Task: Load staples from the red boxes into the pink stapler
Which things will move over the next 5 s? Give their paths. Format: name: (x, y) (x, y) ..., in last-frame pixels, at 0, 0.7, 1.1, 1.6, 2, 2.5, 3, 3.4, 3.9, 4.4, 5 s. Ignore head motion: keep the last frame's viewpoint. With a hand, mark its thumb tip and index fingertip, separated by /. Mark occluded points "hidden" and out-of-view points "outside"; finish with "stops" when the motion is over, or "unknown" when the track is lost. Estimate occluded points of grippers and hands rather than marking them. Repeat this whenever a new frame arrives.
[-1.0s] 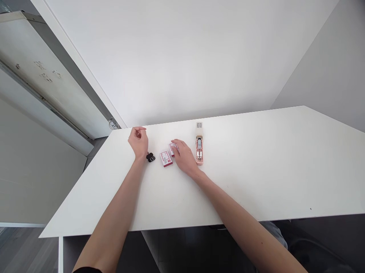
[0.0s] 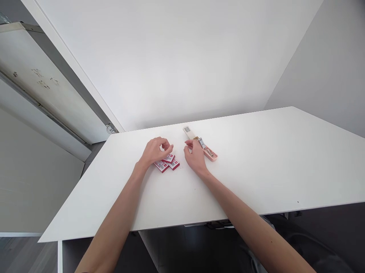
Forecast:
pink stapler: (201, 145) (207, 139) (205, 138) (212, 141) stops
red and white staple box: (174, 164) (174, 164) (174, 164) (190, 172) (200, 178) (199, 166) (198, 157) (199, 159) (204, 153) (210, 165) (210, 165)
left hand: (172, 146)/(167, 151) (178, 153)/(170, 157) (178, 151)/(171, 156) (198, 164)/(188, 171) (210, 174)/(206, 169) (207, 176)/(199, 163) (206, 163)/(203, 152) (208, 166)/(205, 155) (205, 159)/(201, 150) (208, 165)/(206, 152) (200, 157)/(198, 146)
right hand: (187, 147)/(186, 143) (197, 147)/(193, 139) (199, 150)/(191, 143) (205, 152)/(198, 142) (226, 140)/(223, 137) (213, 147)/(211, 147) (208, 155)/(206, 154) (206, 159)/(203, 156) (215, 142)/(212, 145) (227, 137)/(227, 134) (220, 144)/(216, 136)

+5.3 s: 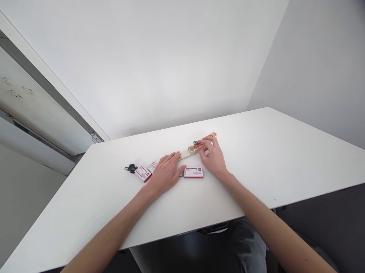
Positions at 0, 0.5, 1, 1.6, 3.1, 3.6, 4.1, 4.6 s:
pink stapler: (195, 147) (195, 148) (195, 147) (195, 149) (196, 151) (204, 144) stops
left hand: (184, 166)/(182, 154) (184, 166)/(184, 155) (185, 166)/(184, 156) (185, 166)/(184, 156) (183, 173)/(180, 167) (184, 179)/(180, 170) (186, 174)/(184, 165) (184, 166)/(186, 162)
right hand: (203, 149)/(197, 143) (205, 149)/(196, 145) (206, 148)/(202, 141) (203, 143)/(202, 144) (203, 140)/(201, 146) (191, 167)/(193, 170) (192, 163)/(190, 162) (191, 162)/(188, 162)

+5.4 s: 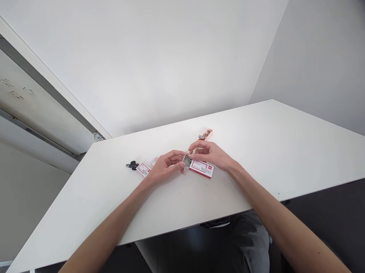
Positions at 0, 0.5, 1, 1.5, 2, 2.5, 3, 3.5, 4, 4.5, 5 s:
pink stapler: (204, 136) (204, 136) (204, 136) (204, 136) (204, 136) (204, 136) (204, 136) (204, 136) (196, 146) (190, 147) (189, 150)
red and white staple box: (200, 168) (197, 161) (194, 155) (195, 157) (193, 163) (184, 156) (166, 153) (159, 153) (152, 153) stops
left hand: (185, 162)/(187, 157) (183, 158)/(183, 152) (187, 164)/(184, 153) (185, 158)/(185, 154) (187, 162)/(186, 157) (176, 153)/(178, 152) (161, 146)/(162, 143) (164, 156)/(168, 154) (187, 162)/(191, 156) (178, 155)/(182, 151) (184, 160)/(185, 157)
right hand: (190, 157)/(190, 153) (190, 152)/(190, 153) (190, 149)/(190, 152) (191, 152)/(189, 153) (187, 161)/(186, 161) (192, 149)/(190, 158) (197, 143)/(195, 152) (212, 138)/(215, 136) (208, 142)/(208, 140) (205, 137)/(210, 137) (200, 137)/(195, 137)

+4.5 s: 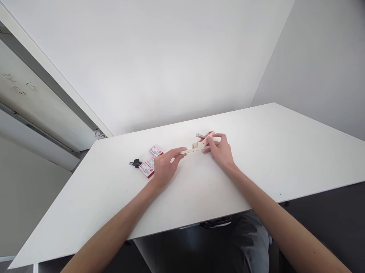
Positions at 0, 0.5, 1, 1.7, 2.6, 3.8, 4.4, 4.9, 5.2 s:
pink stapler: (198, 145) (199, 147) (192, 151) (190, 158) (131, 193) (140, 192) (137, 187) (138, 187) (142, 183)
left hand: (182, 154)/(186, 150) (188, 159)/(189, 156) (188, 159)/(177, 141) (190, 165)/(184, 149) (135, 194)/(129, 179) (139, 200)/(139, 182) (131, 199)/(138, 184) (136, 199)/(139, 189) (145, 190)/(149, 179)
right hand: (209, 137)/(213, 138) (204, 137)/(198, 136) (197, 145)/(191, 144) (194, 151)/(187, 150) (210, 162)/(206, 160) (214, 167)/(209, 167) (215, 168)/(209, 169) (216, 170)/(209, 171) (216, 170)/(209, 172)

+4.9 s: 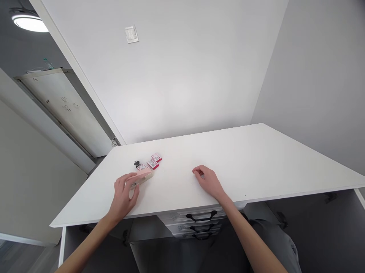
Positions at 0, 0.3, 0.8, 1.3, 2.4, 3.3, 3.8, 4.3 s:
red and white staple box: (156, 158) (156, 158) (156, 158) (156, 158) (166, 152) (199, 159) (198, 159) (195, 161)
red and white staple box: (142, 167) (142, 167) (142, 167) (142, 167) (155, 160) hidden hidden (178, 163)
red and white staple box: (153, 164) (153, 164) (153, 164) (153, 164) hidden (184, 159) (185, 159) (188, 164)
left hand: (138, 186)/(141, 178) (145, 179)/(148, 173) (140, 160)/(138, 160) (142, 164)/(141, 162) (179, 163)/(170, 153) (185, 166)/(185, 153) (185, 165)/(184, 155) (190, 170)/(185, 157)
right hand: (197, 171)/(193, 173) (197, 172)/(193, 173) (197, 172)/(193, 173) (197, 172)/(193, 173) (198, 171)/(194, 173) (198, 170)/(195, 170) (195, 166)/(202, 156) (194, 166)/(191, 154)

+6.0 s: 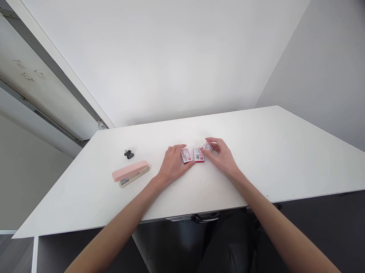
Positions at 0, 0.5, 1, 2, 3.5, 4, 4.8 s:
red and white staple box: (208, 148) (207, 148) (210, 153) (201, 151) (199, 144) stops
red and white staple box: (186, 155) (182, 160) (139, 160) stops
red and white staple box: (198, 155) (184, 150) (155, 153) stops
left hand: (194, 163)/(188, 147) (187, 159)/(186, 149) (168, 167)/(173, 160) (199, 147)/(196, 142) (195, 141)/(196, 134) (199, 143)/(203, 141) (202, 145)/(202, 141)
right hand: (202, 149)/(206, 141) (205, 145)/(206, 143) (200, 156)/(203, 147) (200, 161)/(202, 142) (206, 151)/(199, 141) (205, 151)/(199, 148) (208, 148)/(204, 147)

